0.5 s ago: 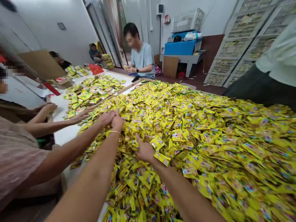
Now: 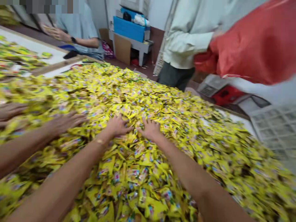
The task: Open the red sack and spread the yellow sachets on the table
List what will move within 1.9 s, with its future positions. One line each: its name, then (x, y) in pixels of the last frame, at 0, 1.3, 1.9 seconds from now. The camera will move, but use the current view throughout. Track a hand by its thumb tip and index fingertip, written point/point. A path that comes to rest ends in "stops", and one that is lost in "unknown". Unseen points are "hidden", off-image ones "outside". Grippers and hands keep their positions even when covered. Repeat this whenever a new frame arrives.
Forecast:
pile of yellow sachets: (136, 136) (211, 163) (252, 175)
left hand: (133, 126)/(126, 123) (245, 159)/(241, 145) outside/(269, 205)
right hand: (138, 126)/(144, 118) (261, 173)/(267, 164) outside/(283, 200)

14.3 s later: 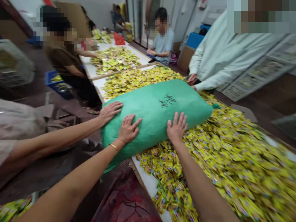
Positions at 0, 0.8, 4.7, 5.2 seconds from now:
green woven sack: (153, 114) (144, 118) (154, 115) (156, 113)
right hand: (168, 121)/(176, 114) (185, 172)/(183, 160) unknown

